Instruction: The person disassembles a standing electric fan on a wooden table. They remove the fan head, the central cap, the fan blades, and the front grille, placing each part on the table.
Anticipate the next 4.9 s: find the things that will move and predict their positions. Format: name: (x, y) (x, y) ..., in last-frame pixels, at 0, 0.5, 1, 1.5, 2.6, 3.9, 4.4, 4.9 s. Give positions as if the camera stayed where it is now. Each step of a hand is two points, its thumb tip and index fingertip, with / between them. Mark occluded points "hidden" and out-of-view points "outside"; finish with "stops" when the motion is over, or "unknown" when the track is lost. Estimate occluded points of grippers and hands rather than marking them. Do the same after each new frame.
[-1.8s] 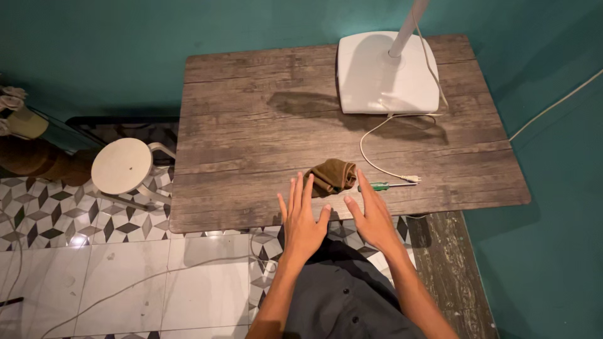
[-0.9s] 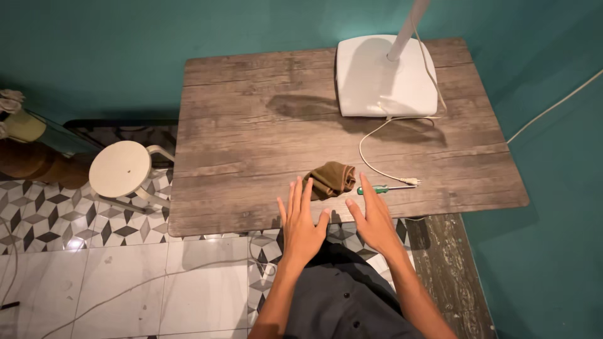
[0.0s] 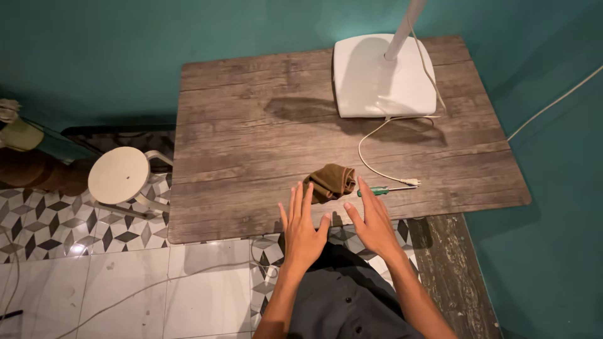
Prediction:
left hand: (328, 215)/(310, 183) (327, 193)/(312, 161) (350, 113)/(344, 76) outside outside outside outside outside
right hand: (348, 205)/(361, 178) (348, 183)/(365, 158) (388, 106)/(412, 87) outside outside outside unknown

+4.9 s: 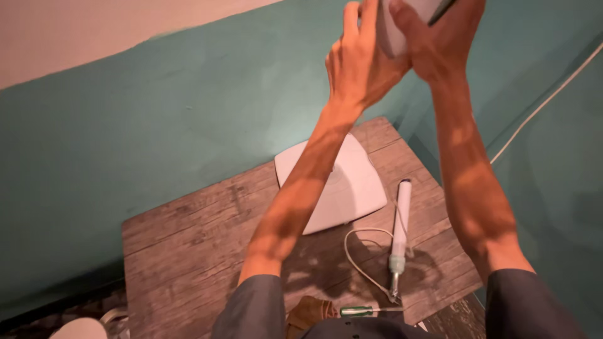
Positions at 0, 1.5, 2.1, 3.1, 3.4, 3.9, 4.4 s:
white fan head with grille and control column: (413, 14) (406, 81) (361, 184) (389, 260) (400, 258) (407, 259) (409, 277)
white fan pole with mint collar: (400, 231) (400, 231) (400, 231) (400, 231) (400, 231) (400, 231) outside
left hand: (408, 49)/outside (416, 166)/(365, 111) (366, 218)/(347, 185) (407, 310)/(390, 279) (412, 312)/(395, 282) (417, 313)/(403, 284) (380, 325)/(372, 297)
right hand: (399, 13)/outside (384, 137)/(457, 76) (378, 286)/(418, 242) outside outside/(428, 318) outside/(438, 316) outside/(441, 319)

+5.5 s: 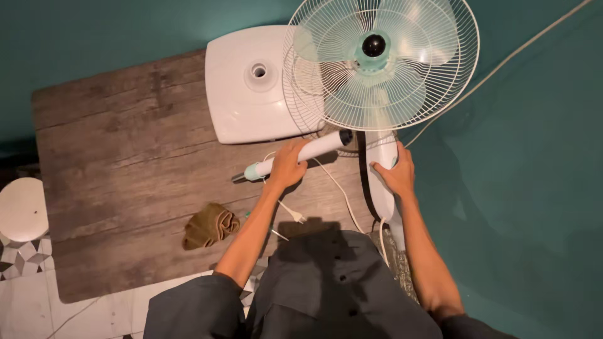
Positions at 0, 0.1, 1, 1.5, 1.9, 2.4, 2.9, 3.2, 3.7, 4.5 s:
white fan head with grille and control column: (379, 80) (376, 84) (371, 89) (368, 90) (368, 87) (320, 117) (320, 117) (320, 117) (320, 117) (372, 103)
white fan pole with mint collar: (297, 155) (296, 159) (291, 169) (283, 168) (267, 171) (242, 173) (274, 166) (315, 179) (311, 172) (304, 179)
left hand: (303, 161)/(308, 141) (304, 165)/(311, 145) (295, 178)/(311, 162) (293, 177)/(314, 163) (290, 175)/(311, 162) (292, 169)/(295, 135) (303, 157)/(289, 137) (291, 152)/(288, 143) (325, 181)/(322, 170) (305, 175)/(300, 173)
right hand: (373, 164)/(397, 141) (371, 164)/(396, 141) (375, 157)/(399, 134) (378, 154)/(403, 132) (383, 146)/(412, 130) (293, 196)/(306, 172) (307, 197)/(309, 187) (320, 209)/(323, 207) (318, 205)/(324, 201) (378, 158)/(392, 141)

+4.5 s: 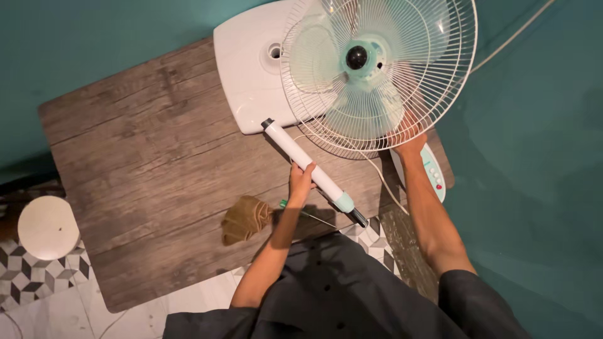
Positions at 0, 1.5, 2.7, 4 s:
white fan head with grille and control column: (379, 83) (336, 72) (134, 135) (139, 117)
white fan pole with mint collar: (314, 172) (307, 182) (212, 204) (212, 204)
left hand: (313, 163)/(308, 161) (245, 160)/(260, 151) (76, 184)/(63, 166) (203, 203)/(161, 183)
right hand: (388, 131)/(401, 109) (371, 136)/(385, 122) (182, 173)/(195, 146) (192, 166)/(198, 158)

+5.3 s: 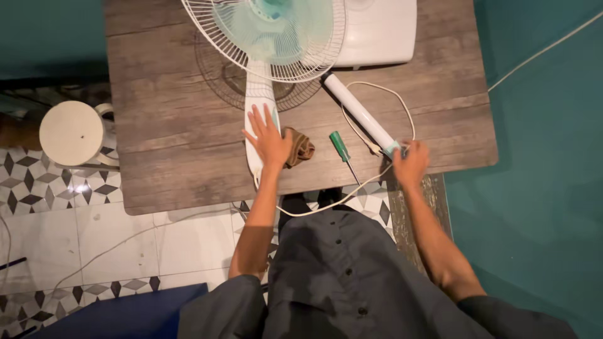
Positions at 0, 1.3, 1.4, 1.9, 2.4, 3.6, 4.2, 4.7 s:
white fan head with grille and control column: (262, 47) (235, 31) stops
white fan pole with mint collar: (366, 119) (326, 132) (328, 133) (357, 144) (438, 81) (449, 60) (434, 45) (433, 38)
left hand: (289, 131)/(264, 105) (314, 172)/(318, 150) (316, 171)/(320, 149) (329, 142)/(327, 121) (355, 69)/(350, 44) (352, 0)/outside (358, 42)/(352, 12) (356, 35)/outside
right hand: (396, 150)/(405, 142) (344, 162)/(355, 149) (346, 162)/(358, 148) (362, 168)/(373, 156) (413, 124)/(425, 121) (428, 89)/(435, 95) (419, 75)/(438, 67) (407, 16)/outside

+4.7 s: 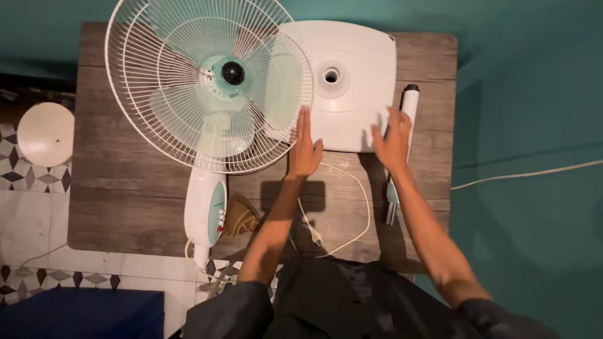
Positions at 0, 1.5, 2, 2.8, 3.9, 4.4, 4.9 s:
white fan head with grille and control column: (213, 105) (174, 99) (163, 102) (143, 106) stops
white fan pole with mint collar: (402, 151) (402, 151) (404, 152) (349, 100) (335, 97) (363, 92) (393, 84)
white square fan base: (332, 85) (336, 88) (335, 85) (335, 85) (335, 85) (350, 82) (379, 78)
left hand: (320, 140)/(304, 108) (259, 116)/(257, 101) (256, 115)/(247, 94) (173, 105)/(162, 94) (251, 128)/(227, 110) (308, 130)/(284, 112) (338, 130)/(316, 111)
right hand: (373, 128)/(388, 109) (339, 97)/(342, 82) (402, 139)/(424, 128) (334, 104)/(341, 78) (326, 104)/(336, 81) (347, 94)/(356, 80) (378, 84)/(387, 73)

